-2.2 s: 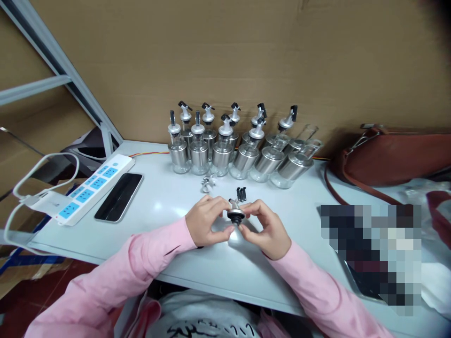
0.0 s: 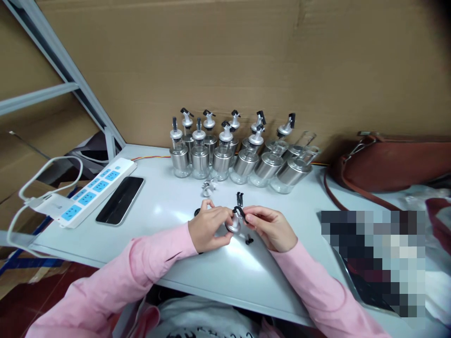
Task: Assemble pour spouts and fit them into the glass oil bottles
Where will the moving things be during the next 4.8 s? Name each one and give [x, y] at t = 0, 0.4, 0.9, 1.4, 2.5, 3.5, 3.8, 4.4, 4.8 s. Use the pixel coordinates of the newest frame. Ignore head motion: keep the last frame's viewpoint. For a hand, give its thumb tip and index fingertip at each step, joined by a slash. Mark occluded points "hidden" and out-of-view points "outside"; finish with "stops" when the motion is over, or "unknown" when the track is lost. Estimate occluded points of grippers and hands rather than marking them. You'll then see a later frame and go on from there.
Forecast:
silver pour spout with black stopper: [233, 222] [232, 221] [232, 221] [231, 224] [232, 229] [234, 236] [234, 233] [274, 163] [287, 169]
black spout lever: [240, 211] [240, 211] [243, 214] [244, 217] [249, 223] [251, 228] [251, 228] [273, 157] [287, 165]
glass oil bottle with steel sleeve: [266, 166] [266, 166] [266, 166] [266, 166] [266, 166] [266, 166] [266, 166] [266, 169] [270, 177]
left hand: [229, 231]/[230, 226] [228, 231]/[230, 226] [226, 230]/[239, 207] [225, 230]/[241, 211] [224, 235]/[242, 212] [226, 240]/[248, 219] [226, 238]/[245, 218] [225, 216]/[232, 203] [224, 216]/[224, 190]
right hand: [245, 217]/[243, 213] [245, 218]/[243, 214] [246, 219]/[244, 215] [246, 223]/[244, 214] [246, 234]/[234, 223] [242, 240]/[236, 229] [245, 237]/[237, 227] [265, 158]/[269, 156] [276, 167]/[281, 165]

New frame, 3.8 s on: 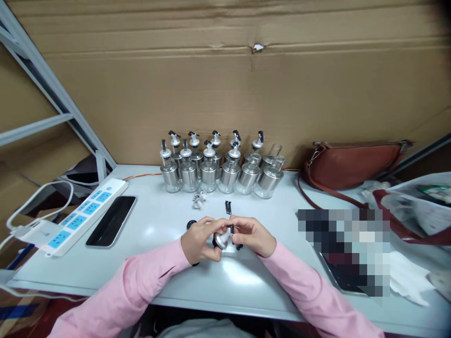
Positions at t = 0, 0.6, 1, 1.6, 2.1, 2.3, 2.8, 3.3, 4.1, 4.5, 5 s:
silver pour spout with black stopper: [223, 238] [252, 173] [260, 179] [234, 220] [231, 194] [232, 194] [233, 199] [232, 198] [268, 175] [267, 170] [253, 159]
black spout lever: [232, 228] [248, 168] [257, 174] [236, 205] [239, 178] [241, 178] [240, 183] [241, 182] [278, 164] [274, 163] [259, 152]
glass oil bottle with steel sleeve: [249, 176] [246, 179] [249, 186] [219, 232] [222, 235] [222, 234] [223, 239] [222, 238] [249, 201] [255, 194] [244, 180]
left hand: [217, 245]/[231, 223] [214, 224]/[219, 211] [214, 224]/[211, 200] [229, 255]/[223, 216] [229, 260]/[220, 227] [229, 259]/[220, 228] [230, 263]/[220, 231] [231, 266]/[224, 232] [188, 196]/[192, 187] [197, 206]/[194, 199] [198, 206]/[197, 203]
right hand: [232, 240]/[226, 233] [244, 169]/[248, 167] [252, 176]/[256, 174] [241, 205]/[237, 204] [243, 184]/[232, 182] [245, 185]/[236, 182] [240, 193]/[233, 189] [240, 195]/[240, 174] [255, 187]/[279, 154] [257, 180]/[276, 155] [253, 186]/[253, 178]

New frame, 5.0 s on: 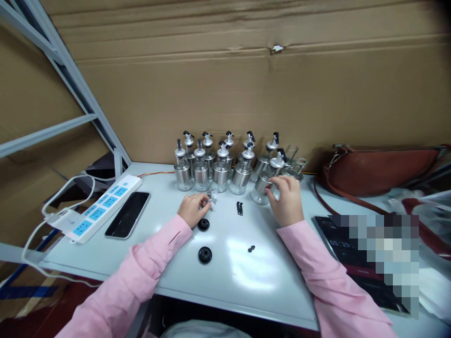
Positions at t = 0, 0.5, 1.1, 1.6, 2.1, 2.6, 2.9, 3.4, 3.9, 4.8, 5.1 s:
silver pour spout body: [209, 201] [218, 207] [231, 223] [232, 225] [232, 228] [233, 226] [233, 225] [232, 224] [231, 223] [238, 216] [238, 213]
small black spout cap: [253, 247] [253, 247] [253, 247] [253, 245] [246, 214] [242, 216] [240, 219] [239, 218] [235, 215] hidden hidden
round black stopper: [204, 224] [204, 224] hidden hidden hidden hidden hidden hidden hidden [205, 222] [224, 221]
left hand: [210, 204]/[209, 202] [212, 208]/[215, 209] [224, 226]/[227, 226] [226, 229]/[228, 228] [225, 230]/[228, 229] [224, 229]/[228, 228] [225, 229]/[228, 229] [225, 228]/[228, 230] [225, 227]/[228, 228] [212, 224]/[207, 220] [225, 229]/[225, 224]
right hand: [267, 187]/[267, 179] [258, 195]/[255, 191] [259, 252]/[249, 245] [255, 247]/[251, 246] [247, 214]/[240, 212] [242, 220]/[245, 218] [241, 222]/[244, 221] [239, 224]/[241, 222] [237, 224]/[236, 215] [243, 211]/[243, 208] [244, 212]/[246, 207]

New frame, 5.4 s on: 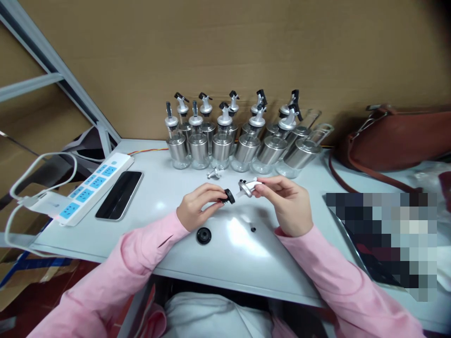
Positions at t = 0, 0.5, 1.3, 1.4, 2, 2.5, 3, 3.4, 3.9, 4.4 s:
silver pour spout body: [247, 188] [242, 194] [235, 194] [235, 194] [237, 193] [231, 197] [229, 203] [230, 203] [227, 205] [227, 209]
round black stopper: [229, 196] [232, 201] [232, 201] [232, 202] [232, 198] [230, 202] [229, 209] [230, 210] [228, 213] [228, 216]
left hand: [222, 205]/[228, 200] [225, 209]/[227, 208] [229, 212]/[230, 208] [229, 212]/[230, 208] [229, 211]/[231, 196] [229, 207]/[224, 208] [228, 217]/[221, 212] [228, 219]/[219, 215] [226, 222]/[217, 216] [221, 224]/[213, 219]
right hand: [254, 186]/[257, 182] [250, 191]/[252, 187] [232, 210]/[242, 202] [232, 210]/[241, 201] [236, 205]/[237, 192] [234, 208]/[232, 197] [233, 219]/[227, 204] [233, 218]/[228, 205] [234, 222]/[228, 209] [234, 225]/[230, 214]

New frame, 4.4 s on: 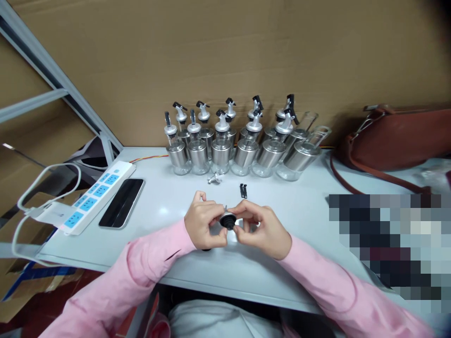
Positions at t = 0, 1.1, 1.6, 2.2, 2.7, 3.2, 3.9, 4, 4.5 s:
round black stopper: [228, 222] [230, 217] [225, 219] [223, 218] [220, 216] [222, 216] [221, 222] stops
black spout lever: [245, 191] [245, 191] [249, 200] [246, 198] [236, 201] [235, 204] [238, 209] [238, 208] [235, 205]
left hand: [222, 230]/[213, 225] [232, 223]/[233, 213] [229, 225]/[229, 218] [223, 223]/[226, 215] [220, 223]/[233, 197] [223, 221]/[239, 195] [221, 225]/[235, 204] [221, 225]/[236, 204] [225, 221]/[237, 195]
right hand: [235, 230]/[230, 219] [251, 207]/[243, 204] [258, 202]/[255, 207] [250, 200]/[251, 204] [241, 205]/[245, 203] [236, 214]/[240, 205] [233, 220]/[236, 212] [232, 221]/[237, 212] [236, 213]/[228, 208]

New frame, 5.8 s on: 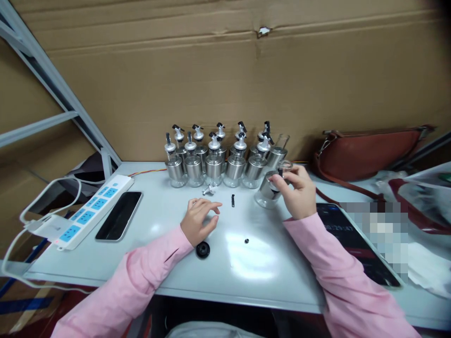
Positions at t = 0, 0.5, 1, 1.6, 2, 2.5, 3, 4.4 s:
glass oil bottle with steel sleeve: [270, 187] [236, 210] [229, 231] [233, 239] [236, 243] [231, 237] [231, 239] [284, 180]
silver pour spout body: [277, 180] [253, 207] [258, 196] [258, 194] [258, 192] [240, 186] [238, 191] [301, 157]
round black stopper: hidden hidden [254, 204] [257, 200] [253, 197] [238, 193] [237, 197] [297, 163]
black spout lever: [280, 172] [250, 203] [262, 182] [260, 180] [264, 178] [245, 176] [240, 180] [311, 148]
left hand: [216, 216]/[221, 207] [226, 230]/[224, 202] [231, 256]/[231, 226] [230, 272]/[227, 251] [230, 277]/[225, 254] [232, 267]/[235, 248] [232, 270]/[233, 251] [211, 209]/[209, 195]
right hand: [273, 176]/[273, 182] [248, 213]/[243, 215] [269, 187]/[253, 198] [264, 188]/[262, 184] [263, 188]/[265, 184] [237, 212]/[241, 188] [238, 210]/[241, 194] [287, 178]/[300, 151]

